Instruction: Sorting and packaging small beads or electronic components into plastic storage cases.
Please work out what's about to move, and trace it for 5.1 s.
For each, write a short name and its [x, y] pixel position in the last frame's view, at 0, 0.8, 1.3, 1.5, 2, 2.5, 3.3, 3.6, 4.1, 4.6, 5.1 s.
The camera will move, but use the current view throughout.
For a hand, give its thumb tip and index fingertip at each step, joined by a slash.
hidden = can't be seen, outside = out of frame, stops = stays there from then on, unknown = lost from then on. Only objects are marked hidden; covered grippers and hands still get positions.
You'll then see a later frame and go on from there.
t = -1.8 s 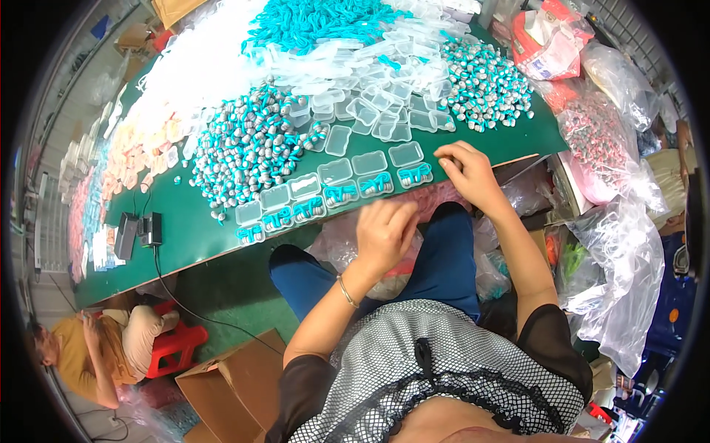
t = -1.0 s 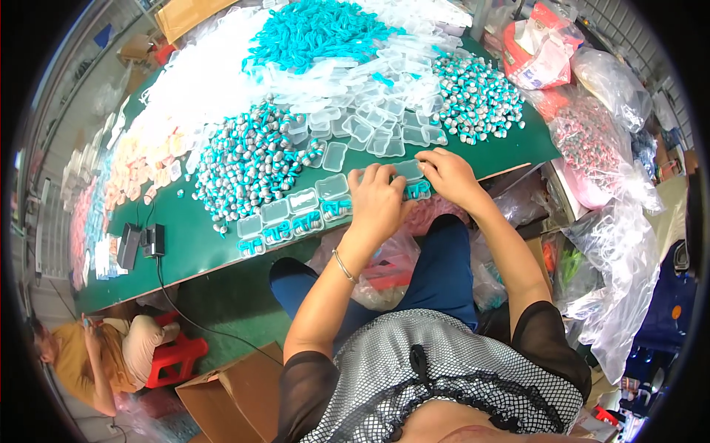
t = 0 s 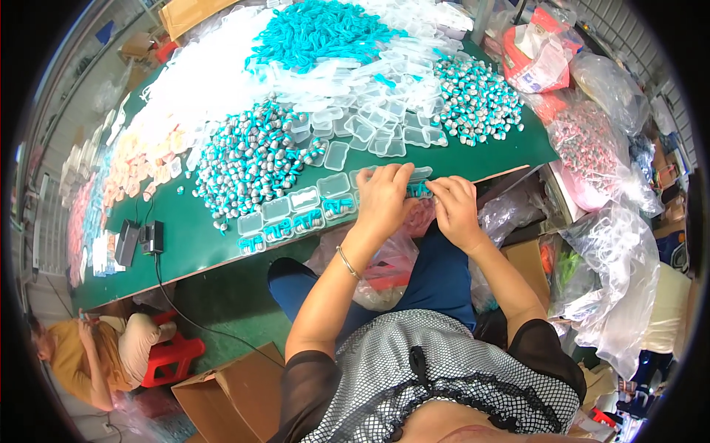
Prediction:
clear case filled with teal earplugs: [419, 184] [425, 181] [412, 239] [410, 242] [407, 251] [399, 245] hidden hidden hidden hidden hidden
clear case filled with teal earplugs: [367, 188] [367, 188] [367, 188] [367, 188] [367, 188] [367, 188] [367, 188] [367, 188] [371, 192] [391, 200] [381, 226]
left hand: [412, 201]/[412, 166] [416, 194]/[417, 179] [409, 249]/[404, 237] [383, 254]/[377, 248] [402, 261]/[396, 246] [400, 254]/[392, 239] [379, 247]/[378, 239] [371, 213]/[361, 190] [373, 203]/[355, 166] [391, 206]/[384, 195] [362, 234]/[350, 210]
right hand: [438, 199]/[430, 184] [433, 190]/[432, 170] [423, 244]/[415, 228] [419, 235]/[410, 217] [411, 258]/[405, 241] [407, 247]/[402, 230] [431, 212]/[424, 207] [397, 172]/[389, 165] [389, 183]/[386, 170] [400, 207]/[394, 192] [399, 228]/[392, 213]

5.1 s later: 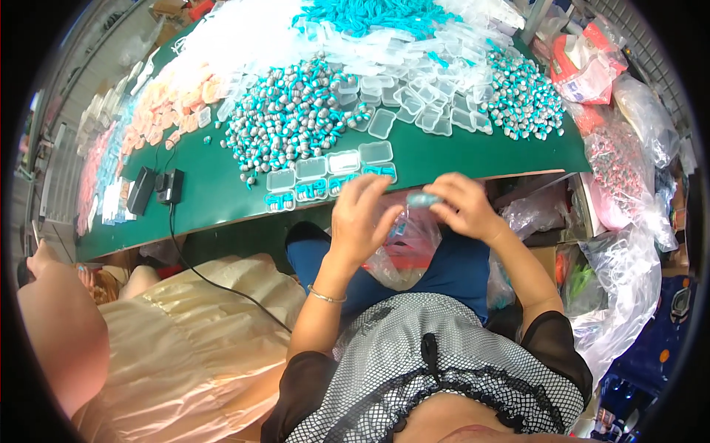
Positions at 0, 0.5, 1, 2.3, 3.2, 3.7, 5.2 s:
clear case filled with teal earplugs: [422, 200] [409, 209] hidden hidden hidden hidden hidden
clear case filled with teal earplugs: [377, 163] [377, 163] [377, 163] [378, 165] [380, 167] [381, 169] [394, 183]
left hand: [397, 207]/[389, 180] [374, 237]/[373, 226] [361, 201]/[354, 184] [376, 187]/[365, 158] [374, 188]/[370, 166] [374, 187]/[369, 169] [389, 193]/[382, 179]
right hand: [434, 207]/[430, 190] [401, 219]/[403, 220] [419, 202]/[412, 204] [396, 159]/[400, 144] [396, 159]/[400, 147] [397, 162]/[393, 149] [401, 190]/[397, 173]

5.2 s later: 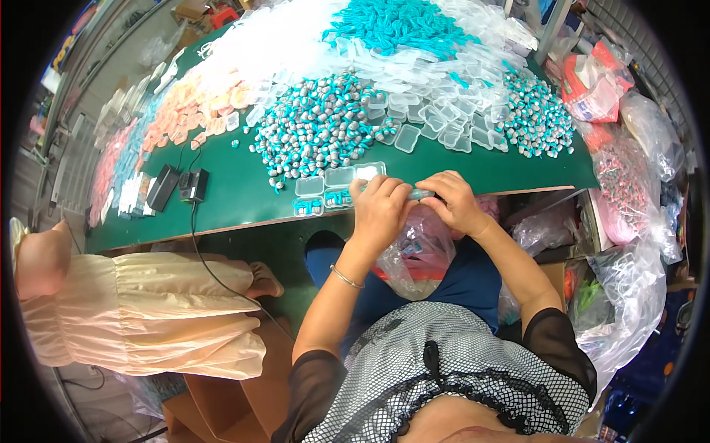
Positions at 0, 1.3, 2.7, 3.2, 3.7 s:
clear case filled with teal earplugs: [369, 173] [379, 180] [379, 183] stops
left hand: [412, 205]/[408, 191] [372, 206]/[361, 182] [357, 195]/[358, 188] [367, 188]/[366, 181] [369, 186]/[367, 184]
right hand: [424, 202]/[421, 186] [395, 171]/[400, 162] [393, 169]/[393, 163] stops

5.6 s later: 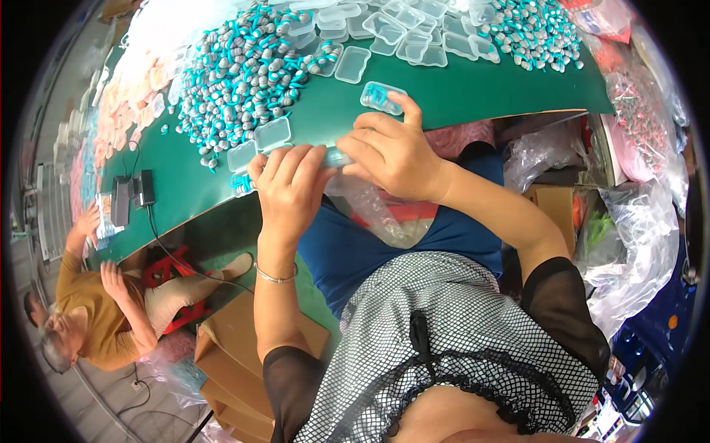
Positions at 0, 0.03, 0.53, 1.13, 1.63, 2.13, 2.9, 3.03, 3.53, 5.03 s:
clear case filled with teal earplugs: [336, 157] [337, 159] [406, 203] [424, 250] [419, 206] hidden hidden hidden hidden hidden
clear plastic bag: [385, 213] [385, 213] [385, 213] [385, 213] [385, 213] [406, 198] [398, 197] [391, 200] [385, 191] [317, 260]
left hand: [329, 166]/[321, 148] [331, 169]/[324, 151] [402, 215]/[396, 197] [421, 260]/[415, 251] [407, 209]/[384, 183] [366, 171]/[358, 160] [348, 189]/[336, 173] [341, 192]/[329, 176] [352, 188]/[333, 167] [293, 172]/[264, 154]
right hand: [349, 168]/[348, 146] [350, 170]/[349, 147] [412, 216]/[413, 195] [428, 254]/[425, 241] [427, 206]/[425, 202] [414, 156]/[410, 149] [413, 145]/[410, 139] [407, 147]/[403, 141] [429, 183]/[424, 177] [308, 166]/[289, 134]

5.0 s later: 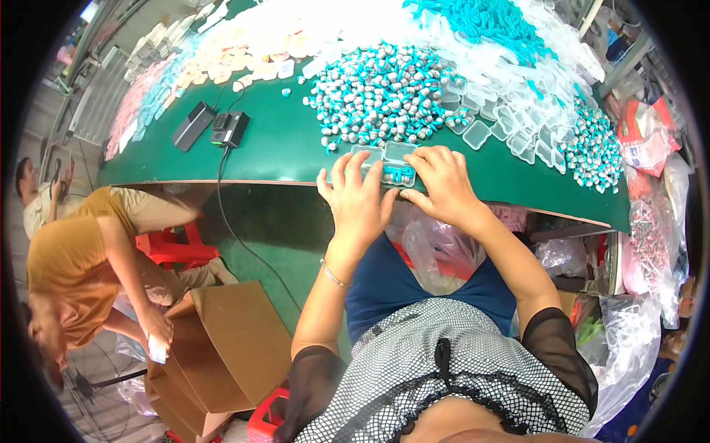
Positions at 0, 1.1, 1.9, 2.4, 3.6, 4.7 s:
clear case filled with teal earplugs: [399, 165] [431, 177] [446, 208] [458, 231] hidden hidden
clear case filled with teal earplugs: [366, 158] [366, 158] [366, 158] [366, 158] [416, 179] [448, 237]
left hand: [393, 191]/[380, 164] [431, 199]/[422, 173] [440, 217]/[434, 196] [379, 192]/[355, 162] [418, 199]/[400, 172] [438, 243]/[434, 225]
right hand: [408, 192]/[409, 160] [452, 178]/[454, 169] [451, 217]/[451, 201] [457, 229]/[460, 220] [426, 177]/[427, 166] [451, 241]/[451, 233]

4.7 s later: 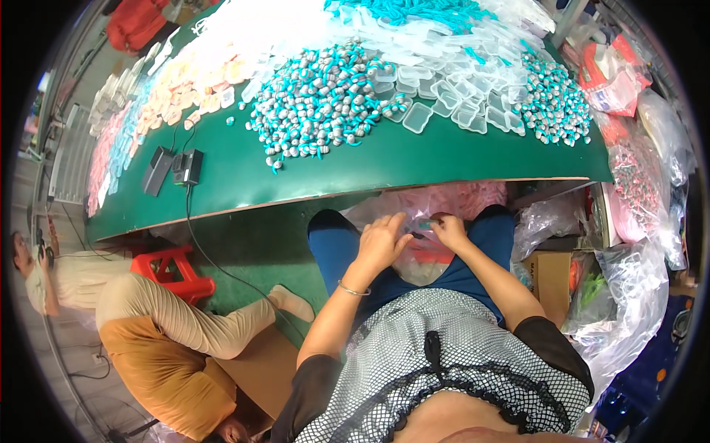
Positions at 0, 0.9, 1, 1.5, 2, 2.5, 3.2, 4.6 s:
empty clear hinged case: [417, 117] [413, 121] [409, 118] [394, 137] [407, 167] [411, 161] [388, 167] [338, 165]
empty clear hinged case: hidden hidden hidden hidden [457, 120] [445, 123] [427, 159] [376, 168]
empty clear hinged case: hidden hidden hidden hidden hidden [459, 101] [459, 101] [415, 169]
left hand: [408, 235]/[401, 217] [390, 152]/[388, 138] [389, 150]/[382, 131] [380, 151]/[373, 134] [396, 194]/[400, 179] [412, 180]/[410, 168] [390, 195]/[388, 193] [370, 198]/[362, 184]
right hand: [428, 228]/[427, 220] [424, 132]/[418, 125] [423, 124]/[418, 117] [419, 128]/[408, 126] [472, 132]/[468, 120] [463, 139]/[460, 129] [448, 178]/[443, 173] [429, 193]/[422, 180]

